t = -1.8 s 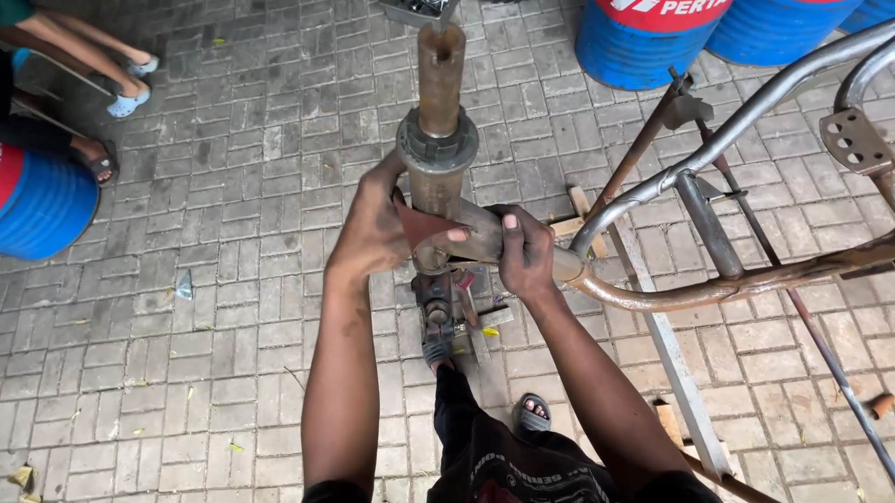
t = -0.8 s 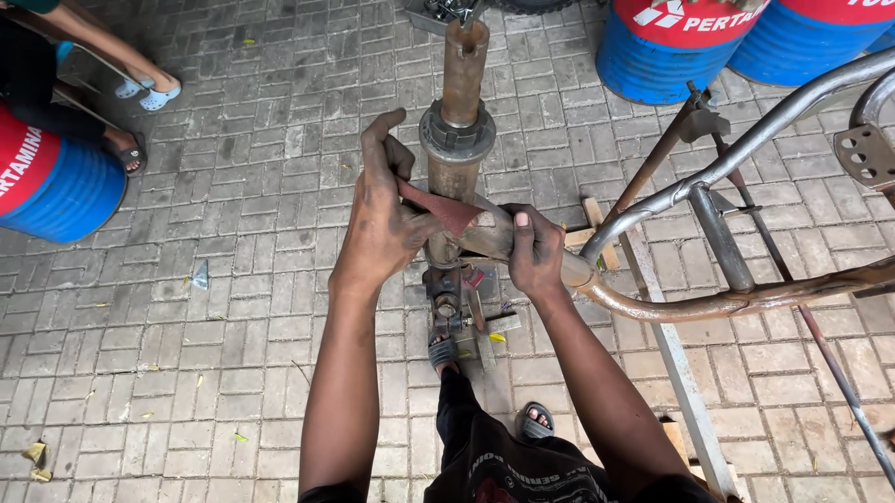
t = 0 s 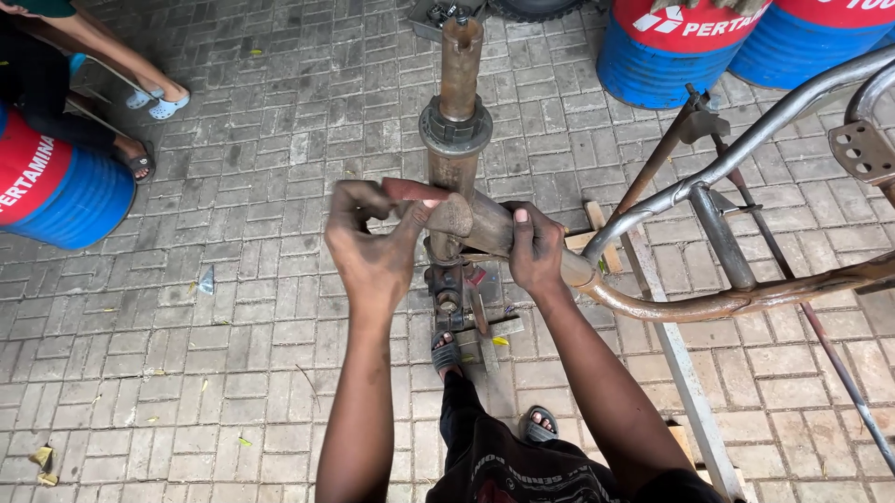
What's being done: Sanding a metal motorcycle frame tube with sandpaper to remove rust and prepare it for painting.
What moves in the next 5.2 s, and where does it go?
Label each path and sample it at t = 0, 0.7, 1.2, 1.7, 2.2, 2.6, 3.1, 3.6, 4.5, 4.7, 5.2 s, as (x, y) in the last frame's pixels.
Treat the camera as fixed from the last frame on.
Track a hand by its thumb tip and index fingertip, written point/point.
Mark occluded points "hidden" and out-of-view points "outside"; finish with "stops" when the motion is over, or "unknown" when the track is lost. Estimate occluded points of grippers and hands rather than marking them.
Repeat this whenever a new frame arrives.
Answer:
reddish-brown sandpaper: (413, 191) (426, 188) (423, 203) (415, 191) (403, 197) (512, 305) (582, 320) (616, 328) hidden hidden hidden
left hand: (429, 197)/(385, 201) (444, 201)/(404, 154) (442, 218)/(405, 183) (440, 214)/(401, 174) (469, 238)/(400, 154) (549, 303)/(509, 357) (583, 288)/(584, 264) (548, 280)/(544, 267) (552, 279)/(549, 264) stops
right hand: (529, 212)/(501, 216) (520, 216)/(492, 217) (517, 214)/(488, 215) (517, 211)/(488, 214) (514, 215)/(487, 222) (574, 250)/(551, 247) (662, 301)/(668, 279) (620, 334)/(632, 293) (660, 334)/(667, 302) (610, 341)/(619, 297) (608, 350)/(625, 300)

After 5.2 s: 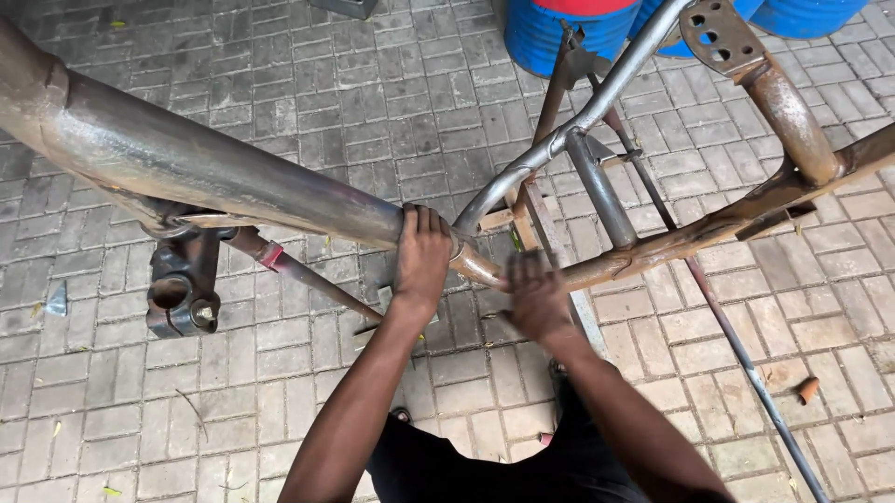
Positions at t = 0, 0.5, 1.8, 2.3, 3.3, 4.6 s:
left hand: (435, 237)/(432, 225) (433, 237)/(430, 226) (428, 236)/(432, 220) (241, 171)/(229, 174) (226, 112)/(180, 105) (210, 104)/(175, 117)
right hand: (496, 311)/(512, 259) (484, 303)/(502, 251) (472, 273)/(492, 247) (480, 244)/(483, 233) (387, 197)/(393, 174) (269, 115)/(263, 138)

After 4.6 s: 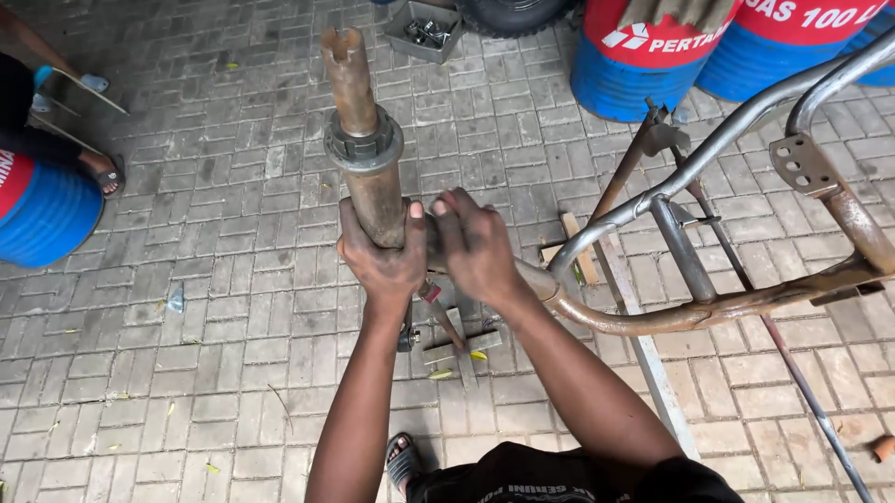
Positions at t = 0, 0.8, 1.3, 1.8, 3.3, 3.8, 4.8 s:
left hand: (417, 203)/(386, 208) (417, 200)/(385, 206) (418, 202)/(385, 207) (417, 204)/(385, 209) (379, 225)/(393, 205) (373, 224)/(386, 206) (360, 199)/(399, 220)
right hand: (443, 203)/(430, 217) (532, 253)/(528, 263) (532, 257)/(530, 266) (501, 233)/(486, 240) (466, 238)/(451, 229) (442, 262)/(440, 235) (442, 285)/(437, 286)

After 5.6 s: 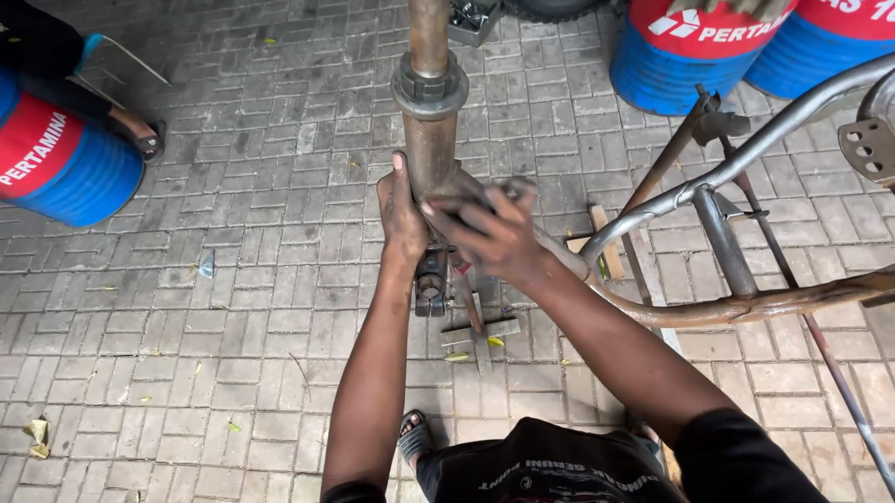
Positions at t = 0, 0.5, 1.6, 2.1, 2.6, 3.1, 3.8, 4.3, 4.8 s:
reddish-brown sandpaper: (450, 204) (453, 203) (431, 175) (439, 188) (440, 212) (436, 162) (441, 164) (432, 186) (427, 181)
left hand: (394, 154)/(428, 187) (393, 158)/(430, 189) (397, 161)/(447, 188) (394, 160)/(442, 194) (394, 160)/(432, 189) (395, 166)/(439, 195) (397, 164)/(432, 188) (431, 190)/(455, 173) (402, 167)/(430, 186)
right hand: (449, 226)/(429, 222) (447, 225)/(428, 222) (434, 189)/(412, 192) (434, 203)/(423, 211) (442, 222)/(437, 229) (442, 202)/(428, 183) (424, 196)/(423, 183) (420, 198)/(421, 200) (412, 212)/(413, 198)

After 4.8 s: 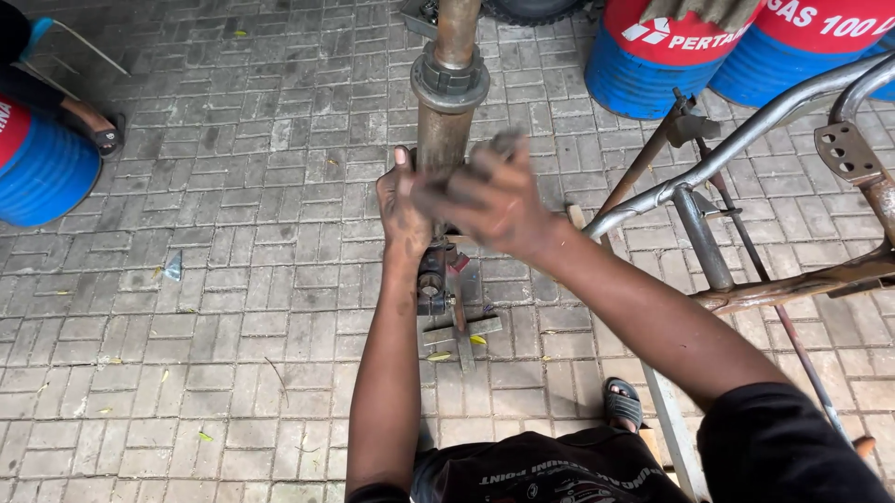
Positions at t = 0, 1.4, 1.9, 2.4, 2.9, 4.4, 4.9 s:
reddish-brown sandpaper: (434, 179) (455, 121) (439, 157) (433, 177) (441, 132) (527, 209) (524, 223)
left hand: (403, 167)/(429, 188) (396, 157)/(430, 196) (397, 147)/(439, 187) (396, 156)/(437, 196) (400, 152)/(431, 192) (461, 194)/(435, 186) (446, 206)/(425, 194)
right hand: (419, 209)/(418, 196) (459, 133)/(444, 137) (427, 175)/(453, 161) (419, 199)/(431, 191) (429, 163)/(435, 147) (516, 219)/(511, 196) (513, 231)/(512, 209)

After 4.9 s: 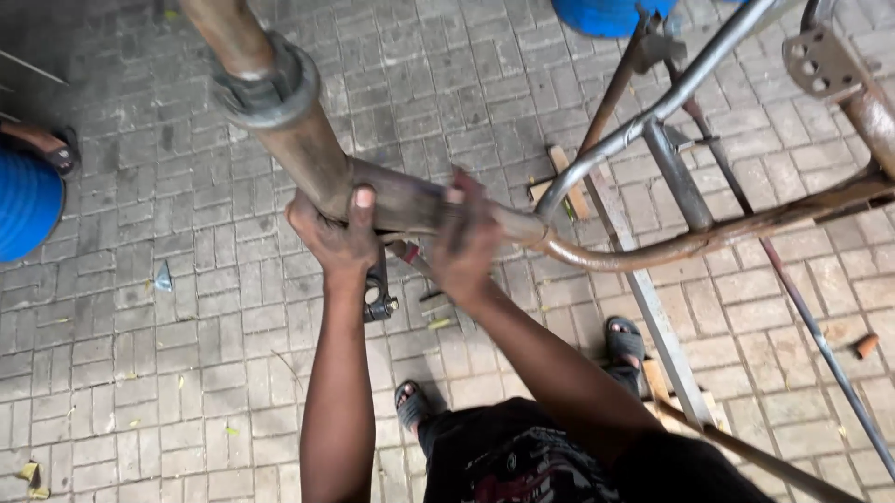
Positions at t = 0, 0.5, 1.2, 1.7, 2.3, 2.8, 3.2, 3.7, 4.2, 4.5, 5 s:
reddish-brown sandpaper: (466, 187) (463, 190) (482, 198) (416, 230) (377, 213) (413, 216) (434, 216) (407, 217) (385, 190) (371, 207) (374, 208)
left hand: (364, 190)/(348, 177) (369, 198)/(350, 189) (314, 202)/(352, 196) (302, 183)/(354, 168) (288, 174)/(357, 162) (300, 186)/(359, 190) (299, 185)/(358, 184) (301, 181)/(355, 193) (301, 184)/(356, 200) (305, 180)/(354, 198) (312, 170)/(352, 194)
right hand: (455, 198)/(450, 174) (446, 207)/(447, 176) (471, 208)/(477, 187) (430, 241)/(415, 241) (394, 228)/(380, 235) (424, 237)/(414, 232) (441, 240)/(427, 231) (417, 240)/(400, 230) (397, 202)/(377, 212) (383, 227)/(363, 221) (396, 213)/(364, 222)

